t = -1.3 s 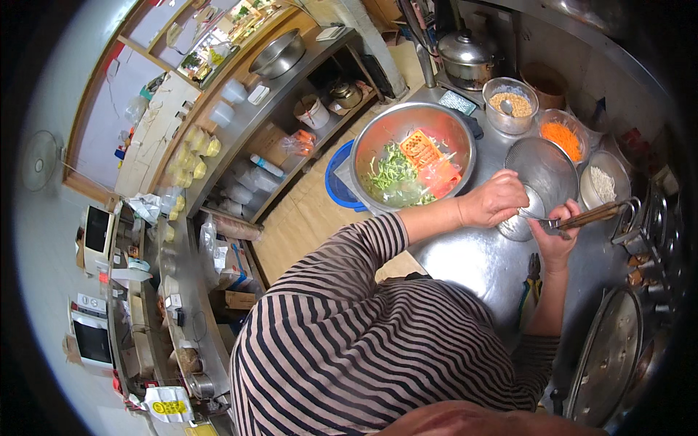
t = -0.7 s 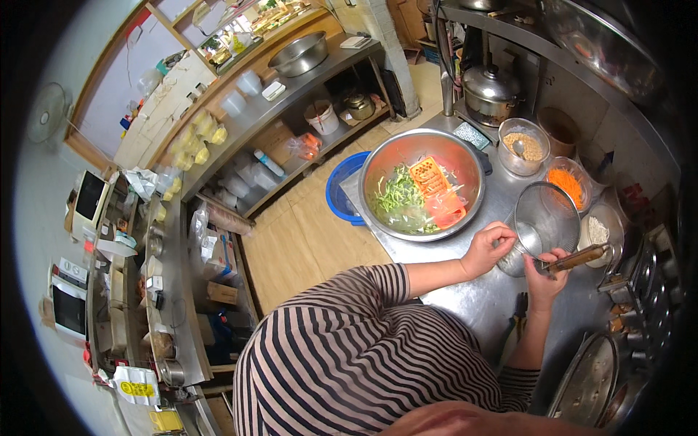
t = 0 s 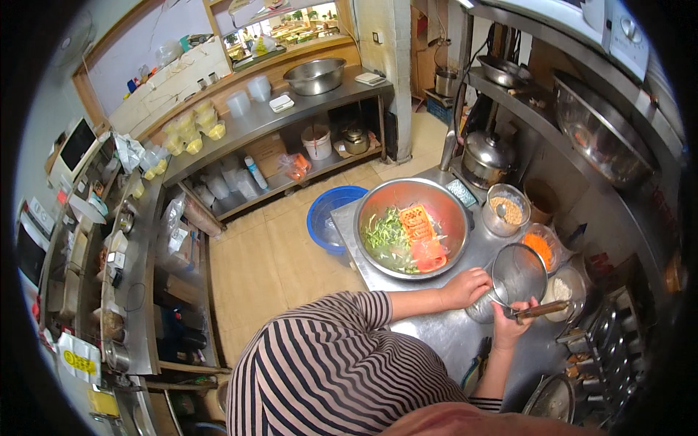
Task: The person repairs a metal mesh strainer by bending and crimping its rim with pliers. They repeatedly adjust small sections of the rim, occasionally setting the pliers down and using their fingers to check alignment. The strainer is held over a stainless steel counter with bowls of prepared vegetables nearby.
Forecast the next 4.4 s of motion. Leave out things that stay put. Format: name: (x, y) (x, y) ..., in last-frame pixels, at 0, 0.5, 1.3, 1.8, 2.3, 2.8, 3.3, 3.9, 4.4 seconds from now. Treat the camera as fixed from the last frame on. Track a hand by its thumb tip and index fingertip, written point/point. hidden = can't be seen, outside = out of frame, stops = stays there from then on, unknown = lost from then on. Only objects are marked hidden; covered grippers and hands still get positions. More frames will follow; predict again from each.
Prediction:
right hand: (494, 305)/(512, 308) (498, 301)/(515, 307) (498, 306)/(518, 307) (474, 327)/(483, 325) (497, 304)/(502, 295) (497, 297)/(496, 302) (499, 292)/(500, 295) (497, 293)/(500, 295) (490, 298)/(495, 299)

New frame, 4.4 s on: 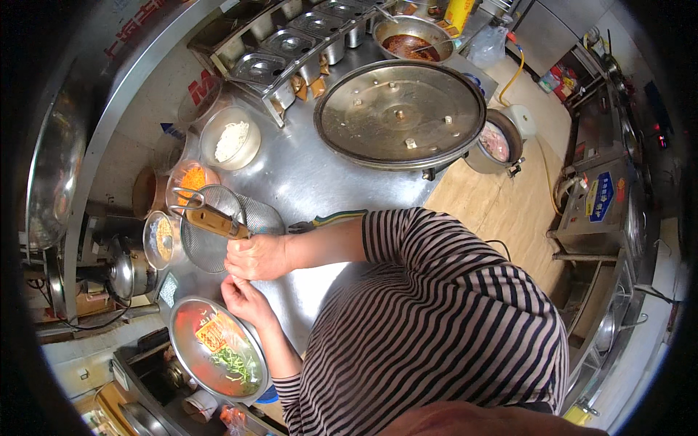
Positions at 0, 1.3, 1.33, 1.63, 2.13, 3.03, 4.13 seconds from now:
metal mesh strainer with wooden handle: (224, 227) (228, 237) (228, 237) (215, 237) (210, 248) (251, 198) (206, 407)
left hand: (236, 273)/(236, 271) (232, 257)/(213, 251) (238, 260)/(217, 247) (228, 266)/(192, 261) (210, 278)/(168, 284) (315, 170)/(266, 163) (293, 361)/(260, 379)
right hand: (241, 269)/(240, 263) (278, 245)/(261, 248) (281, 244)/(264, 247) (272, 236)/(261, 239) (262, 239)/(256, 237) (325, 171)/(312, 160) (276, 426)/(273, 428)

